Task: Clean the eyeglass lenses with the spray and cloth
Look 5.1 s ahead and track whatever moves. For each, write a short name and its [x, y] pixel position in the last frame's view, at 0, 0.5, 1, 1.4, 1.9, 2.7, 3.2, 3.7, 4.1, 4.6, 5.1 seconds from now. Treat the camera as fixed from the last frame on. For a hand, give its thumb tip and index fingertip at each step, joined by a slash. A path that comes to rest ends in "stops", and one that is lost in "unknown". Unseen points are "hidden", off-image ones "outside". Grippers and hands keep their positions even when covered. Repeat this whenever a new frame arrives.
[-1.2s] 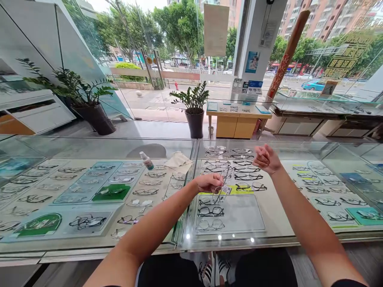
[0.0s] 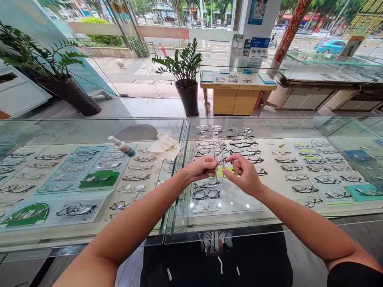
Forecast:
clear-framed eyeglasses: [219, 162] [221, 162] [222, 162] [223, 167] [220, 165] [214, 159] [220, 163] [220, 166] [230, 158] [237, 150] [278, 121]
small spray bottle: [123, 147] [123, 147] [123, 147] [123, 147] [123, 147] [123, 147] [123, 147] [123, 147] [123, 147] [119, 143] [145, 127]
right hand: [224, 171]/[228, 164] [226, 169]/[227, 170] [239, 153]/[238, 153] [246, 150]/[248, 149] [230, 168]/[223, 164] [238, 158]/[247, 171] [220, 177]/[221, 163] [221, 175]/[220, 170] [230, 168]/[226, 163] [235, 161]/[229, 157] [274, 133]/[262, 127]

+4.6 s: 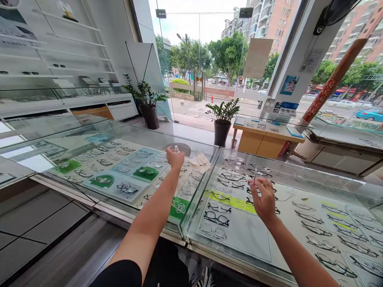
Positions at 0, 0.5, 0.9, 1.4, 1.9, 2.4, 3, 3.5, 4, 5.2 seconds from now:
clear-framed eyeglasses: [256, 177] [291, 163] [263, 158] [240, 167] [238, 169] [252, 167] [253, 168] [252, 169] [251, 168] [248, 169]
small spray bottle: [177, 151] [199, 146] [225, 165] [227, 168] [228, 169] [236, 176] [187, 150] [183, 153] [179, 155] [179, 155]
left hand: [183, 153]/[174, 147] [205, 143]/[202, 146] [225, 151]/[230, 166] [232, 162]/[226, 174] [234, 165]/[227, 175] [243, 176]/[233, 183] [190, 152]/[190, 149] unknown
right hand: [253, 185]/[248, 181] [286, 170]/[278, 165] [260, 166]/[252, 164] [243, 172]/[236, 176] [240, 173]/[233, 178] [254, 167]/[248, 170] [254, 168]/[247, 171] [254, 168]/[247, 171] [253, 168]/[247, 171] [250, 169]/[245, 172]

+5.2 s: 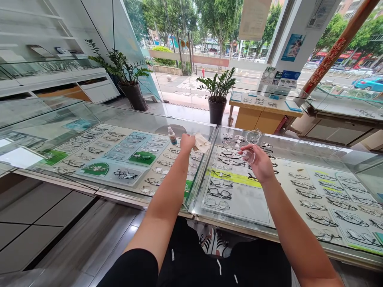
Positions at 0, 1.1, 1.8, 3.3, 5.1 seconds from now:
clear-framed eyeglasses: [251, 146] [246, 144] [243, 147] [242, 150] [234, 153]
beige cleaning cloth: hidden [236, 144] [238, 145] [242, 149] [246, 157]
right hand: [253, 146]/[247, 149] [248, 147]/[240, 152] [244, 151]/[237, 151] [240, 154]/[234, 161] unknown

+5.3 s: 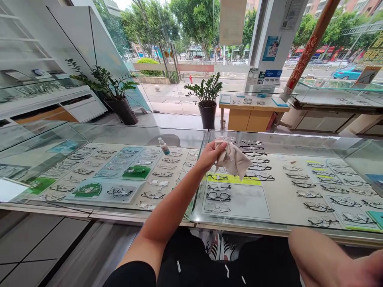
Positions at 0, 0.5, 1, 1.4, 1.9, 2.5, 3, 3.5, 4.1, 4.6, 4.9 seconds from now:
clear-framed eyeglasses: [226, 155] [226, 155] [227, 156] [229, 156] [231, 158] [230, 157] [233, 158] [231, 156] [249, 145] [242, 147] [241, 148]
beige cleaning cloth: [234, 159] [234, 159] [234, 157] [229, 152] [230, 151] [227, 151] [232, 152] [231, 154] [235, 160] [237, 165] [236, 166]
left hand: [227, 143]/[225, 148] [227, 143]/[225, 148] [229, 144]/[227, 149] [228, 144]/[227, 149] [230, 144]/[232, 144] [227, 141]/[227, 144] [234, 153]/[234, 152] [231, 145]/[228, 153] [233, 147]/[235, 156] [242, 153]/[236, 164] [244, 156]/[240, 163]

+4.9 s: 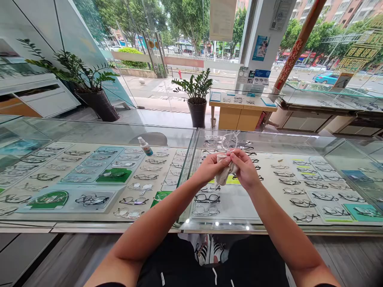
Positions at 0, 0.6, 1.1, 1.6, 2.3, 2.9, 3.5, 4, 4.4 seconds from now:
left hand: [233, 159]/[229, 165] [235, 163]/[233, 164] [234, 165]/[232, 164] [232, 158]/[231, 162] [235, 162]/[234, 159] [235, 166]/[234, 155] [232, 166]/[236, 163] [232, 161]/[231, 165] [231, 155]/[229, 162]

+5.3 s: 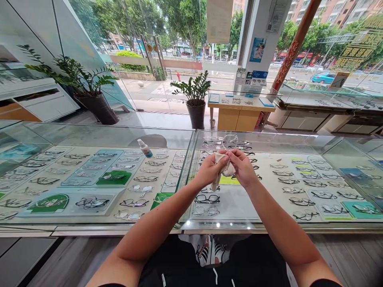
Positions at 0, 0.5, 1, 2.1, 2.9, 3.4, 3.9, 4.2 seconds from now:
clear-framed eyeglasses: [230, 150] [231, 149] [235, 149] [236, 156] [247, 168] [225, 144] [222, 141] [222, 142]
beige cleaning cloth: [223, 167] [227, 165] [225, 167] [178, 156] stops
left hand: [230, 157]/[230, 160] [234, 166]/[234, 157] [225, 153]/[227, 161] unknown
right hand: [229, 153]/[228, 155] [233, 151]/[232, 153] [235, 150]/[234, 151] [238, 154]/[238, 159] [239, 161]/[239, 165] [252, 144]/[250, 141] [230, 154]/[241, 138] [230, 152]/[240, 139]

